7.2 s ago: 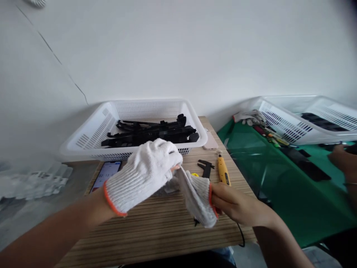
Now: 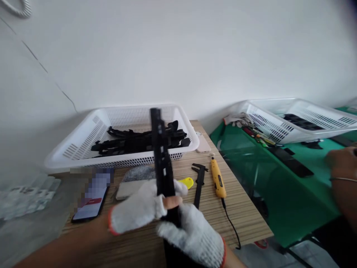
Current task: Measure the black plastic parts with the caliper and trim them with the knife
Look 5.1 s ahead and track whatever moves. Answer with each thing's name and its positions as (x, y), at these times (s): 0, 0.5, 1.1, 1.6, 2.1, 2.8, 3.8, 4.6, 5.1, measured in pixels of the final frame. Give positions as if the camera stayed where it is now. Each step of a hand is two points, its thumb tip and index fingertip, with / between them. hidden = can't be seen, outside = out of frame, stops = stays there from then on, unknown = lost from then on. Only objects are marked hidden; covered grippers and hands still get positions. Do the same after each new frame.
long black plastic part: (167, 190) (159, 199) stops
black caliper: (199, 187) (196, 193) (205, 197) (192, 146) (167, 132) (170, 139) (171, 139) (180, 127) (174, 152)
left hand: (179, 196)/(179, 192) (173, 203)/(170, 213) (173, 208)/(171, 219) (173, 209)/(172, 221) stops
right hand: (156, 231)/(163, 221) (197, 185)/(202, 170) (203, 187)/(205, 192) (194, 137)/(195, 148) (170, 124)/(170, 110) (177, 141)/(179, 143) (179, 140)/(180, 144) (182, 131)/(190, 116) (183, 152)/(179, 141)

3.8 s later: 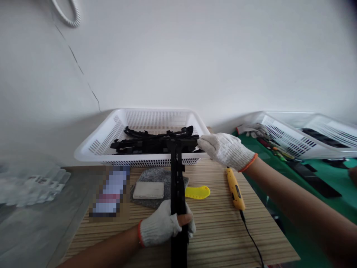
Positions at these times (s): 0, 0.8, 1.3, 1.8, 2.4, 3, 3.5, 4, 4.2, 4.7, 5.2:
long black plastic part: (178, 205) (178, 205) (179, 204) (178, 204) (179, 195) (177, 193) stops
black caliper: (194, 143) (206, 131) (197, 156) (205, 141) (182, 152) (197, 166) (197, 166) (201, 183) (202, 184) (196, 183) (196, 181)
left hand: (196, 215)/(191, 227) (196, 216)/(191, 228) (197, 216)/(191, 228) (197, 217)/(191, 229) (198, 222)/(188, 219) (197, 216)/(187, 214) (197, 217)/(189, 214) (198, 216)/(188, 212) stops
right hand: (201, 144)/(199, 148) (207, 136)/(214, 122) (203, 157)/(198, 145) (201, 149)/(202, 147) (183, 155)/(184, 145) (201, 166)/(198, 155) (205, 163)/(205, 161) (210, 176)/(210, 168) (198, 183)/(211, 178) (205, 179)/(201, 173) (206, 177)/(204, 175)

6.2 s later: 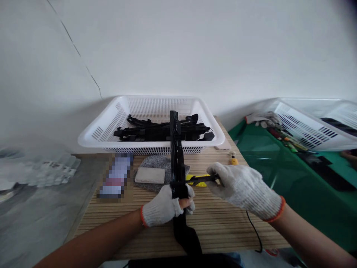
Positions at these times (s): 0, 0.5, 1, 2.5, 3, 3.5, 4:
long black plastic part: (178, 177) (174, 171) (178, 169) (179, 149) (179, 149) (181, 147) (177, 140)
black caliper: (202, 179) (198, 180) (178, 192) (198, 173) (199, 170) (200, 170) (195, 175)
left hand: (199, 200)/(190, 197) (193, 191)/(190, 197) (192, 206)/(187, 208) (196, 205)/(188, 198) (196, 204)/(188, 197) (193, 199)/(191, 194) (186, 189)/(192, 194)
right hand: (212, 175)/(213, 174) (212, 174)/(204, 170) (182, 195)/(181, 189) (205, 171)/(202, 162) (206, 171)/(207, 170) (205, 170)/(208, 161) (207, 174)/(201, 167)

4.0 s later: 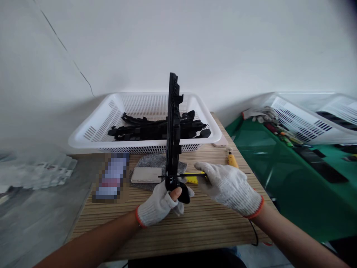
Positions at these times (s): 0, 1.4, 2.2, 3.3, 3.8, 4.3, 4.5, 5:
long black plastic part: (173, 138) (174, 142) (169, 143) (167, 130) (167, 128) (167, 127) (168, 132) (165, 146)
black caliper: (191, 175) hidden (204, 173) stops
yellow utility knife: (192, 179) (192, 179) (218, 179) (210, 200) (208, 206) (206, 201) (216, 186) (199, 198)
left hand: (183, 188)/(189, 193) (185, 193)/(188, 189) (188, 202)/(181, 189) (169, 173)/(179, 191) (166, 172)/(173, 188) (166, 172)/(174, 189) (175, 174)/(176, 190) (185, 193)/(180, 192)

